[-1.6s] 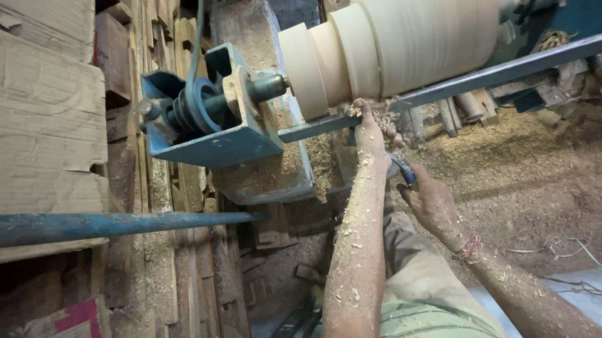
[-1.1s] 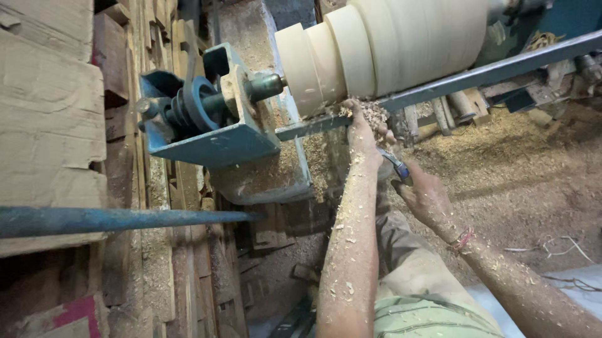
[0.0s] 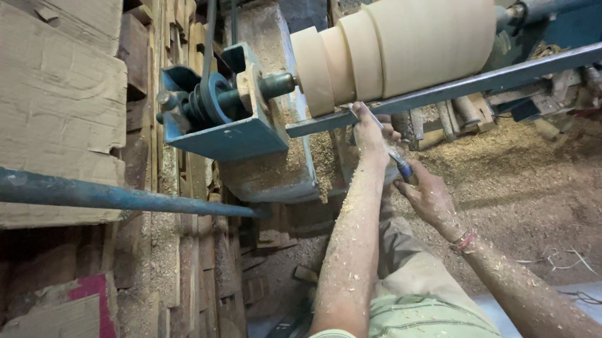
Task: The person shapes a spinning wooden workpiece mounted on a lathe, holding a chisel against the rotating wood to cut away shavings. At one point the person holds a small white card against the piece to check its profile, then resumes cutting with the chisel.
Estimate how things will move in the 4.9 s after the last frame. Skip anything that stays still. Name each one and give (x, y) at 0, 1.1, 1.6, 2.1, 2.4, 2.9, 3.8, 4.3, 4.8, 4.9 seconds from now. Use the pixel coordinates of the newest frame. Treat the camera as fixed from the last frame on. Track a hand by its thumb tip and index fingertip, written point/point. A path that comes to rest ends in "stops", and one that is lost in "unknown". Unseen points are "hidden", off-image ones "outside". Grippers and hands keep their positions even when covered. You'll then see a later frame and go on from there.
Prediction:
steel chisel with blue handle: (389, 150) (402, 151) (394, 152) (390, 154) (395, 153) (408, 152) (395, 154) (395, 151) (405, 151) (406, 151)
left hand: (354, 104)/(386, 119) (373, 99)/(400, 118) (359, 101)/(389, 117) (352, 102)/(379, 120) (360, 100)/(394, 119) (376, 96)/(399, 116) (361, 97)/(385, 117) (354, 100)/(389, 115) (375, 93)/(403, 113) (377, 94)/(401, 112)
right hand: (397, 184)/(405, 166) (407, 183)/(417, 159) (403, 184)/(409, 161) (399, 183)/(405, 159) (403, 182)/(409, 158) (412, 182)/(421, 161) (401, 182)/(408, 162) (406, 183)/(410, 159) (410, 181)/(418, 158) (412, 182)/(419, 159)

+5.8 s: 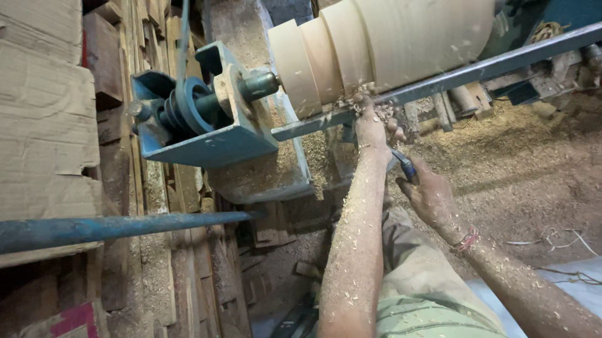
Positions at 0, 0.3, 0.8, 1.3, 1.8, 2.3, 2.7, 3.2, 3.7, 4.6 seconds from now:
steel chisel with blue handle: (394, 152) (392, 153) (392, 151) (393, 171) (397, 172) (391, 147) (397, 151) (401, 150) (392, 151) (386, 153)
left hand: (359, 94)/(384, 108) (352, 95)/(380, 116) (342, 99)/(375, 114) (384, 165)/(394, 166) (377, 156)/(395, 153) (359, 104)/(387, 116) (363, 98)/(394, 115) (367, 98)/(399, 115) (355, 97)/(383, 114) (343, 101)/(380, 116)
right hand: (400, 182)/(409, 160) (398, 181)/(407, 161) (398, 179)/(405, 156) (414, 196)/(418, 177) (419, 211)/(425, 182) (400, 186)/(406, 155) (405, 186)/(410, 152) (406, 186)/(413, 151) (401, 187)/(405, 153) (399, 187)/(399, 151)

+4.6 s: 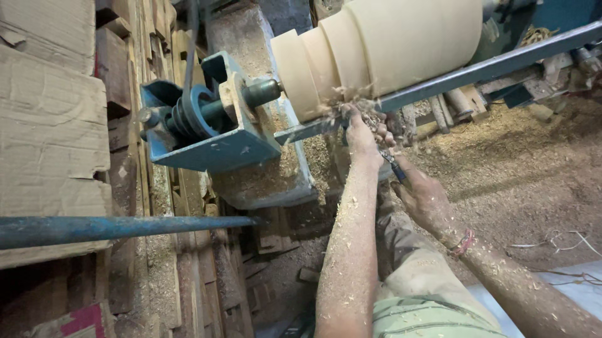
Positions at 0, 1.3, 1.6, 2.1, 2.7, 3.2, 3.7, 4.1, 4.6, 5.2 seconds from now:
steel chisel with blue handle: (386, 154) (399, 153) (394, 154) (386, 155) (388, 155) (400, 151) (394, 154) (387, 154) (383, 154) (398, 154)
left hand: (343, 104)/(379, 118) (363, 97)/(392, 111) (354, 101)/(382, 115) (346, 104)/(377, 117) (346, 102)/(375, 117) (362, 96)/(391, 113) (356, 99)/(388, 114) (346, 103)/(373, 116) (340, 102)/(370, 116) (356, 99)/(384, 114)
right hand: (399, 187)/(397, 152) (407, 185)/(410, 153) (401, 188)/(406, 155) (397, 187)/(399, 155) (397, 186)/(398, 153) (410, 183)/(412, 150) (402, 186)/(406, 151) (396, 185)/(396, 154) (394, 185)/(394, 153) (405, 185)/(408, 153)

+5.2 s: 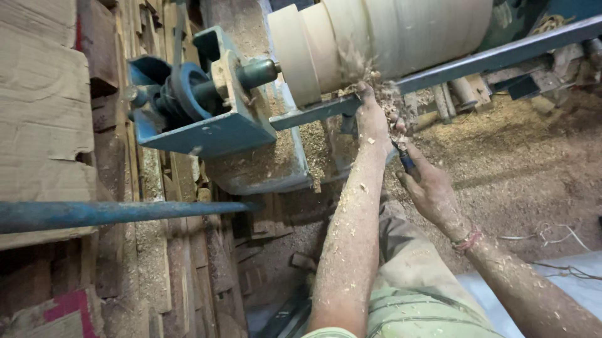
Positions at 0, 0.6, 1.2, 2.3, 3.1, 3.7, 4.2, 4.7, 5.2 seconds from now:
steel chisel with blue handle: (398, 145) (395, 143) (391, 145) (398, 184) (392, 139) (387, 141) (384, 140) (382, 137) (385, 142)
left hand: (358, 84)/(386, 102) (365, 80)/(392, 102) (349, 85)/(378, 106) (372, 219)/(368, 200) (364, 89)/(391, 109) (362, 87)/(384, 112) (359, 94)/(379, 109) (349, 89)/(376, 107) (355, 88)/(385, 107)
right hand: (403, 176)/(408, 143) (394, 178)/(406, 145) (397, 179)/(401, 143) (425, 212)/(429, 188) (395, 182)/(405, 143) (389, 184)/(398, 145) (389, 181)/(396, 142) (392, 182)/(394, 141) (394, 182)/(396, 141)

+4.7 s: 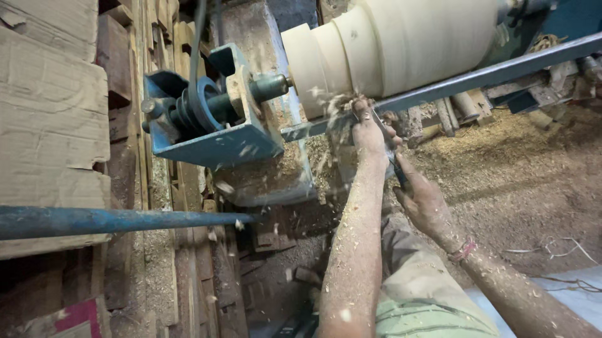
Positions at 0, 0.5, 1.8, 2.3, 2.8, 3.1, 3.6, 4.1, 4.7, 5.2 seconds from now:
steel chisel with blue handle: (389, 148) (393, 153) (396, 165) (394, 156) (395, 156) (395, 156) (396, 154) (399, 151) (400, 162) (400, 156)
left hand: (357, 103)/(383, 120) (363, 101)/(392, 120) (382, 126)/(404, 134) (379, 107)/(394, 122) (378, 109)/(393, 124) (378, 108)/(390, 117) (373, 111)/(390, 116) (371, 107)/(385, 114) (386, 115)/(397, 125) (385, 109)/(395, 116)
right hand: (400, 192)/(401, 152) (403, 191)/(404, 152) (405, 210)/(413, 173) (393, 191)/(403, 155) (394, 188)/(401, 155) (403, 178)/(407, 155) (405, 190)/(402, 147) (413, 189)/(411, 146) (403, 199)/(412, 159) (402, 194)/(411, 153)

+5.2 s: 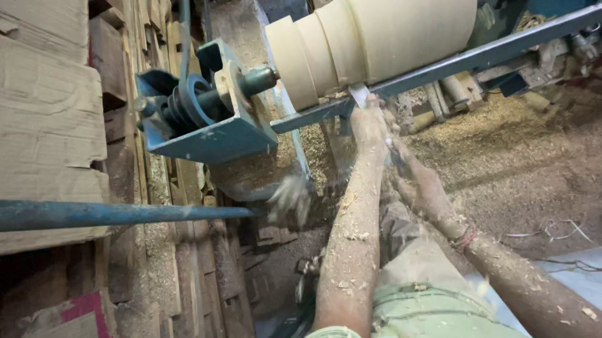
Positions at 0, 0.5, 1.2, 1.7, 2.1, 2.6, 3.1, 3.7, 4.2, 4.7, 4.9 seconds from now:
left hand: (372, 97)/(382, 103) (369, 97)/(381, 105) (365, 94)/(377, 102) (358, 93)/(374, 101) (355, 95)/(371, 103) (366, 94)/(382, 103) (372, 96)/(382, 110) (371, 93)/(383, 105) (369, 91)/(384, 100) (367, 94)/(382, 103) (367, 96)/(379, 103)
right hand: (390, 179)/(396, 138) (398, 178)/(399, 138) (402, 180)/(397, 137) (398, 174)/(395, 132) (398, 172)/(394, 131) (399, 176)/(396, 135) (388, 186)/(395, 142) (401, 179)/(400, 138) (398, 177)/(398, 133) (403, 174)/(399, 128) (406, 177)/(397, 132)

